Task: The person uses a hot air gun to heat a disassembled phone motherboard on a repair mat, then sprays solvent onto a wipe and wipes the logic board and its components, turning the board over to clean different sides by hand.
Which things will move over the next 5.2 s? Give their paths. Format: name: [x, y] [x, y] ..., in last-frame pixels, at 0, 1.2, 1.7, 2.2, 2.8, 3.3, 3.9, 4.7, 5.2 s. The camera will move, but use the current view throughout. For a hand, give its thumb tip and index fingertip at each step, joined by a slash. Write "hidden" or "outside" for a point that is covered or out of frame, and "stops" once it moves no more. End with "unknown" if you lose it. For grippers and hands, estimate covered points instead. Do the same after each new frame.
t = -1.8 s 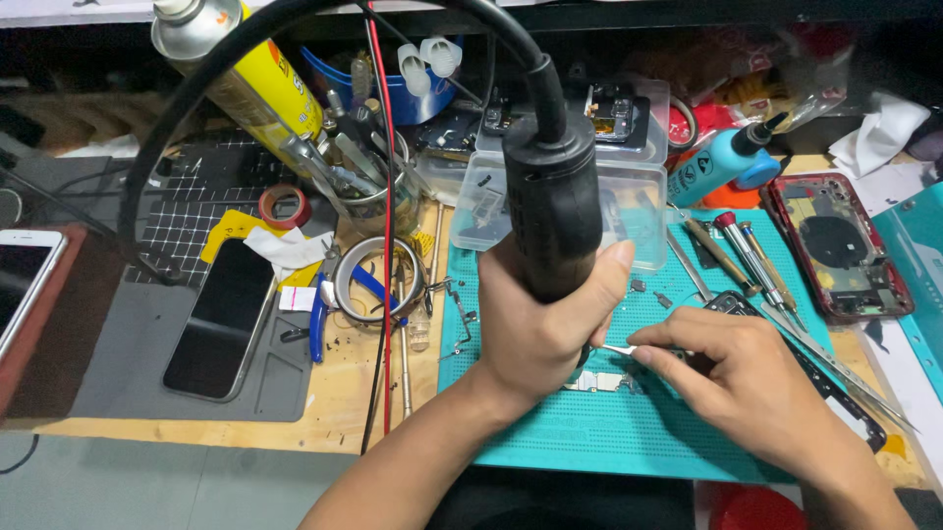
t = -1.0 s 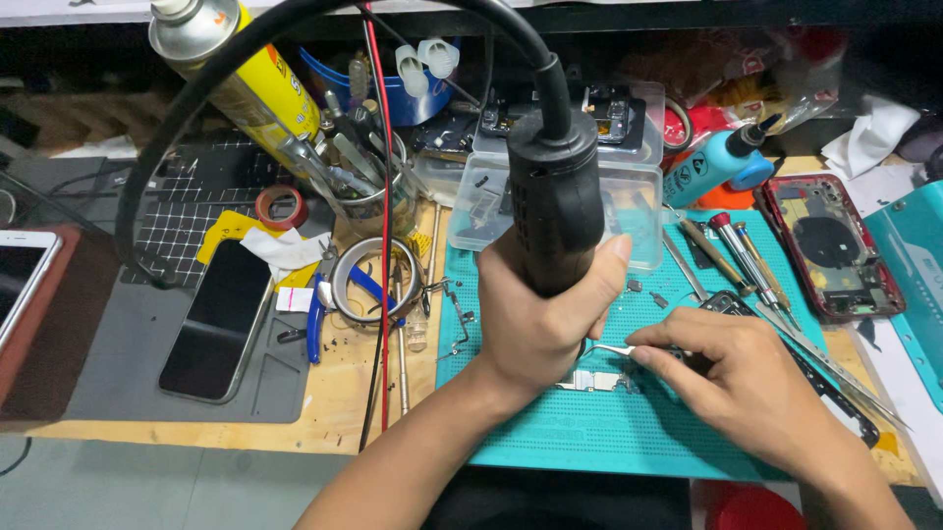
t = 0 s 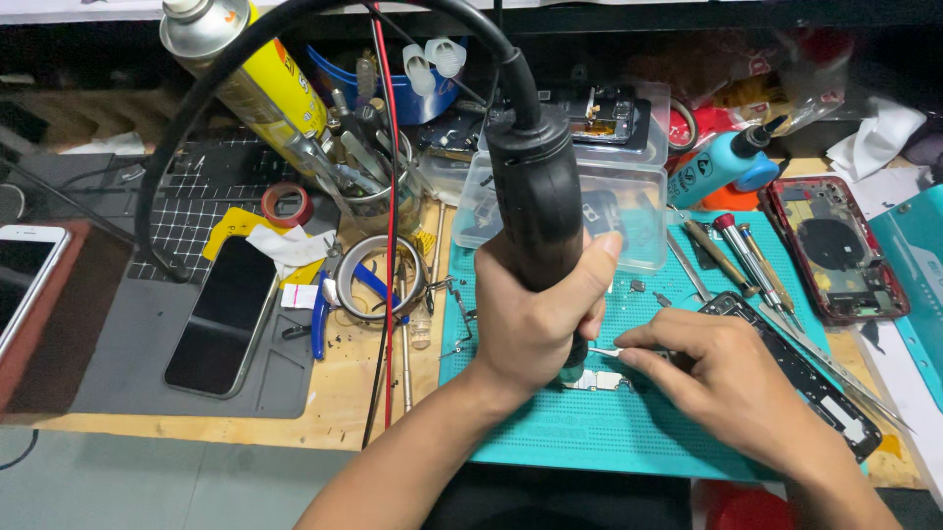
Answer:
black hot air gun: [542, 218] [494, 219] [533, 217] [516, 216] [510, 221] [510, 223] [513, 233] [507, 221] [496, 226]
curved metal tweezers: [648, 353] [641, 365] [687, 346] [682, 341] [676, 339] [672, 340] [674, 342] [643, 362] [639, 368]
left hand: [613, 245]/[592, 290] [575, 234]/[558, 291] [605, 234]/[587, 280] [596, 234]/[578, 281] [588, 239]/[574, 284] [589, 242]/[578, 283] [590, 251]/[577, 294] [586, 239]/[572, 284] [578, 241]/[565, 289]
right hand: [622, 358]/[616, 339] [624, 369]/[615, 354] [682, 352]/[675, 337] [676, 348]/[670, 334] [671, 343]/[669, 328] [664, 347]/[661, 330] [665, 348]/[662, 331] [626, 367]/[615, 350] [622, 370]/[611, 355]

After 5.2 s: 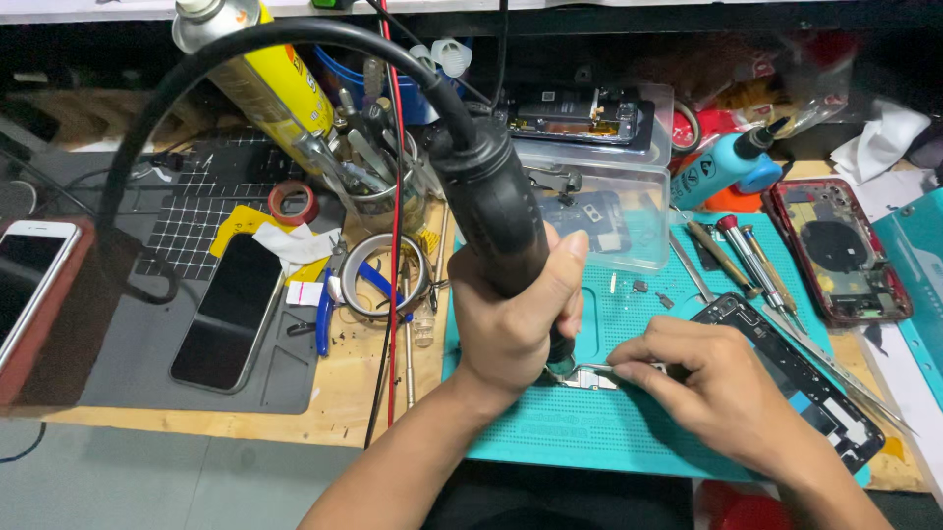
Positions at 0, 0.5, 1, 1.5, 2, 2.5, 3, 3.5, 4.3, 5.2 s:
black hot air gun: [500, 225] [538, 228] [533, 226] [539, 223] [538, 227] [532, 234] [526, 228] [525, 231] [548, 230] [526, 226]
curved metal tweezers: [641, 370] [661, 350] [660, 349] [660, 350] [662, 350] [664, 351] [663, 352] [665, 352] [666, 350] [649, 362]
left hand: [581, 241]/[567, 288] [611, 250]/[597, 294] [610, 245]/[594, 288] [611, 241]/[597, 288] [611, 248]/[596, 297] [607, 251]/[589, 299] [599, 247]/[581, 287] [598, 251]/[581, 297] [620, 251]/[603, 303] [599, 246]/[585, 295]
right hand: [624, 372]/[613, 357] [641, 356]/[640, 343] [640, 356]/[636, 336] [640, 354]/[633, 337] [639, 354]/[633, 337] [641, 355]/[634, 337] [640, 355]/[636, 337] [641, 357]/[636, 339] [642, 356]/[638, 338] [631, 365]/[621, 351]

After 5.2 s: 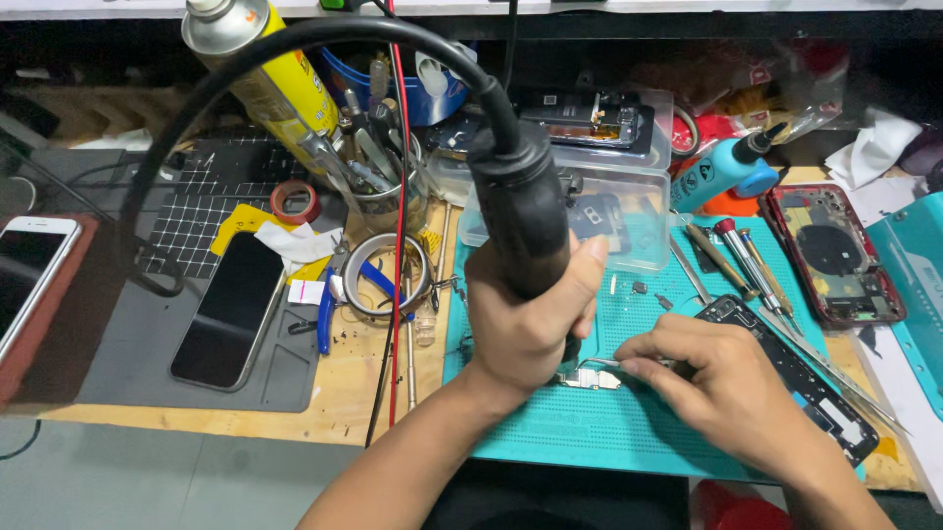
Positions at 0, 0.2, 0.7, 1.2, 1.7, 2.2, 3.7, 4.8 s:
black hot air gun: [528, 227] [500, 222] [520, 223] [553, 236] stops
curved metal tweezers: [647, 364] [638, 369] [639, 368] [656, 357] [656, 358] [657, 357] [660, 348] [658, 350]
left hand: [600, 247]/[585, 295] [583, 239]/[568, 272] [595, 241]/[577, 282] [621, 257]/[600, 308] [622, 254]/[605, 304] [621, 251]/[608, 297] [624, 261]/[611, 303] [624, 252]/[609, 300]
right hand: [629, 367]/[619, 352] [621, 371]/[612, 357] [619, 371]/[612, 357] [635, 362]/[628, 345] stops

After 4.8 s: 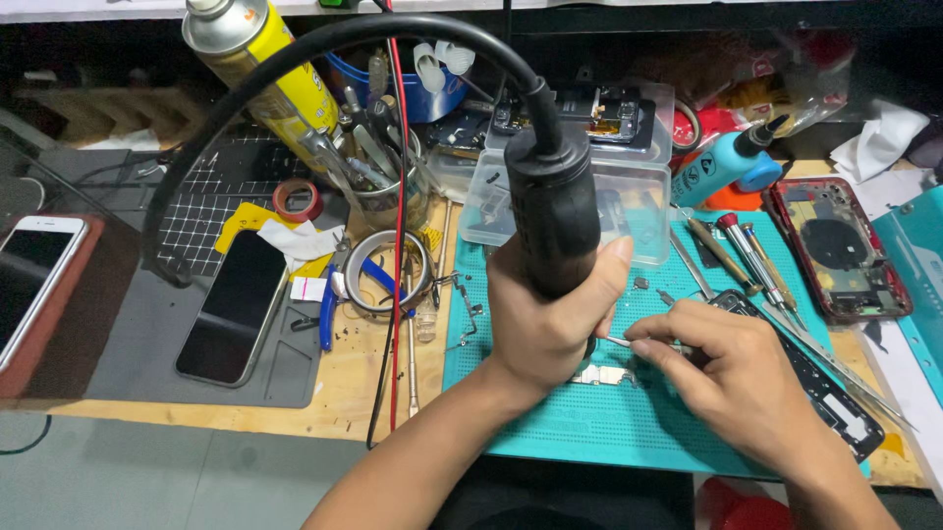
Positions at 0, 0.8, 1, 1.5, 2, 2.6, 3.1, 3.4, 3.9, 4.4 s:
black hot air gun: [557, 227] [544, 234] [556, 233] [555, 226] [551, 227] [554, 226] [561, 226] [550, 227] [466, 230] [497, 224]
curved metal tweezers: [662, 346] [665, 348] [662, 348] [662, 349] [665, 349] [664, 348] [667, 348] [661, 350] [645, 361] [659, 353]
left hand: [625, 247]/[610, 296] [614, 256]/[601, 314] [625, 252]/[611, 308] [620, 248]/[607, 295] [620, 251]/[606, 298] [619, 247]/[613, 286] [626, 249]/[619, 293] [619, 248]/[601, 296] [543, 238]/[533, 270] [578, 234]/[565, 284]
right hand: [637, 349]/[635, 336] [641, 349]/[641, 337] [638, 351]/[634, 332] [638, 350]/[637, 338] [639, 352]/[638, 340] [640, 352]/[639, 339] [641, 351]/[638, 333] [642, 354]/[636, 339] [622, 364]/[614, 350] [635, 356]/[632, 341]

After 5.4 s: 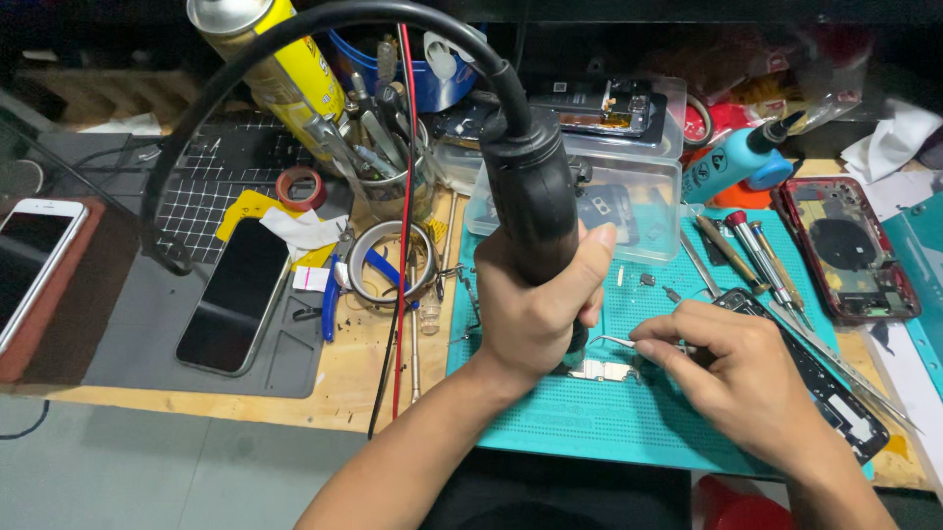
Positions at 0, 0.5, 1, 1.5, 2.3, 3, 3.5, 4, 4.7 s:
black hot air gun: [536, 215] [528, 221] [525, 226] [510, 227] [509, 225] [524, 222] [526, 224] [528, 222] [538, 222]
curved metal tweezers: [663, 346] [663, 346] [674, 317] [672, 354] [648, 367] [667, 356] [669, 346] stops
left hand: [610, 235]/[592, 277] [602, 240]/[588, 282] [601, 242]/[586, 290] [587, 239]/[570, 285] [587, 238]/[572, 288] [597, 239]/[586, 278] [597, 243]/[586, 281] [602, 241]/[588, 278] [613, 241]/[595, 287]
right hand: [642, 348]/[644, 338] [639, 347]/[641, 338] [666, 323]/[662, 303] [660, 361]/[662, 343] [636, 378]/[632, 359] [654, 366]/[653, 349] [663, 357]/[652, 334] stops

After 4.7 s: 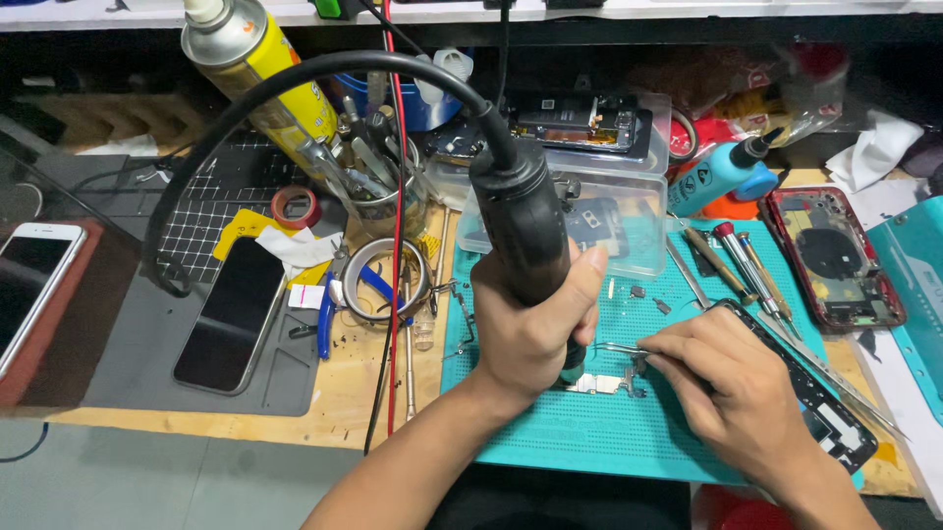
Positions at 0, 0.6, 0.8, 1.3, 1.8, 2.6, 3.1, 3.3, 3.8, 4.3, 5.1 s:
black hot air gun: [528, 237] [539, 233] [534, 231] [540, 238] [541, 239] [548, 239] [550, 235] [554, 242] [556, 240] [550, 240] [418, 186]
curved metal tweezers: [665, 353] [661, 363] [663, 363] [662, 361] [662, 361] [662, 360] [661, 359] [663, 359] [663, 359] [662, 359] [702, 296]
left hand: [601, 255]/[585, 300] [614, 253]/[599, 296] [610, 250]/[595, 294] [613, 260]/[596, 303] [613, 256]/[595, 304] [616, 259]/[600, 306] [616, 256]/[598, 304] [623, 259]/[606, 314] [622, 259]/[605, 309] [614, 262]/[601, 308] [410, 175]/[462, 158]
right hand: [654, 365]/[647, 344] [650, 373]/[646, 355] [654, 372]/[650, 353] [655, 371]/[651, 350] [654, 372]/[650, 350] [653, 370]/[649, 351] [653, 370]/[649, 349] [657, 369]/[651, 347] [654, 369]/[651, 350] [654, 369]/[650, 351] [704, 324]/[709, 298]

